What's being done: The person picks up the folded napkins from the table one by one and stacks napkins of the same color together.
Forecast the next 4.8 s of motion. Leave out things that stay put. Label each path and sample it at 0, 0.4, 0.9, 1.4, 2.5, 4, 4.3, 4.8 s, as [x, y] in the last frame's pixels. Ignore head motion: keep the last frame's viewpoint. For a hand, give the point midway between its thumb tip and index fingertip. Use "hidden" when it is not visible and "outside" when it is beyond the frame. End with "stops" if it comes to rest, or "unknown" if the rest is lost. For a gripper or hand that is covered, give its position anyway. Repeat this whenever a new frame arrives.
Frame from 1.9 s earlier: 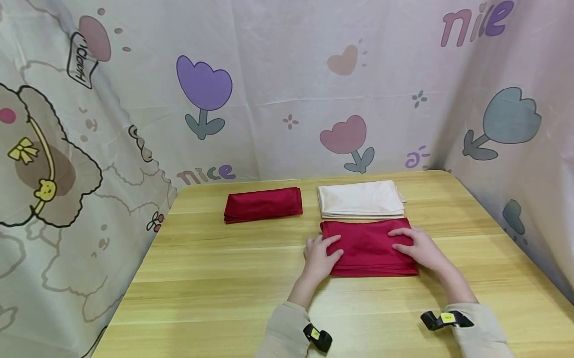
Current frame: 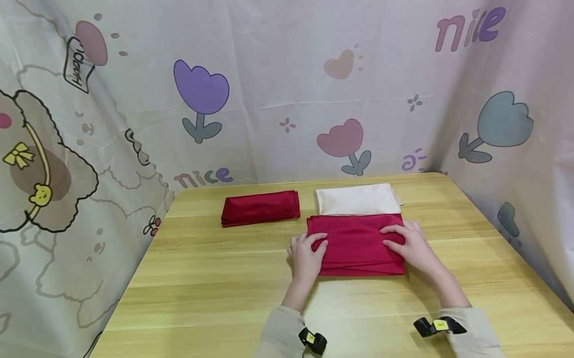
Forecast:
folded red napkin: [356, 246] [354, 241] [350, 239] [343, 237] [326, 236] [301, 234] [295, 235] [289, 231]
left hand: [323, 240] [320, 236] [316, 233] [308, 232] [292, 229] [267, 228] [260, 228] [253, 226]
right hand: [380, 240] [378, 237] [375, 235] [369, 233] [352, 234] [325, 233] [319, 233] [311, 229]

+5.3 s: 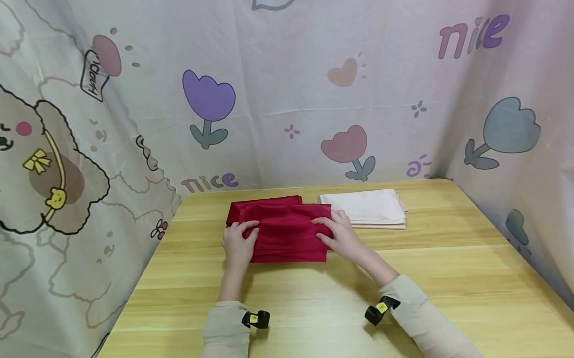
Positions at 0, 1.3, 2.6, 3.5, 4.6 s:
folded red napkin: [286, 233] [271, 224] [266, 215] [265, 204] [264, 199]
left hand: [252, 227] [238, 220] [233, 213] [233, 204] [234, 198]
right hand: [309, 230] [294, 220] [287, 211] [284, 202] [283, 194]

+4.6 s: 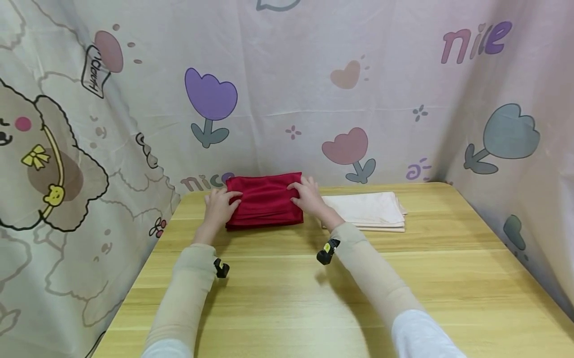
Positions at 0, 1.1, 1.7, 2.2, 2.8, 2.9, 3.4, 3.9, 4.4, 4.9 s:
folded red napkin: [264, 199] [263, 203] [263, 207] [265, 210] stops
left hand: [234, 198] [234, 202] [234, 207] [235, 210] [235, 211] [234, 212] [234, 214] [232, 214] [227, 214] [222, 214]
right hand: [283, 195] [282, 201] [281, 206] [282, 208] [283, 210] [283, 210] [284, 211] [285, 211] stops

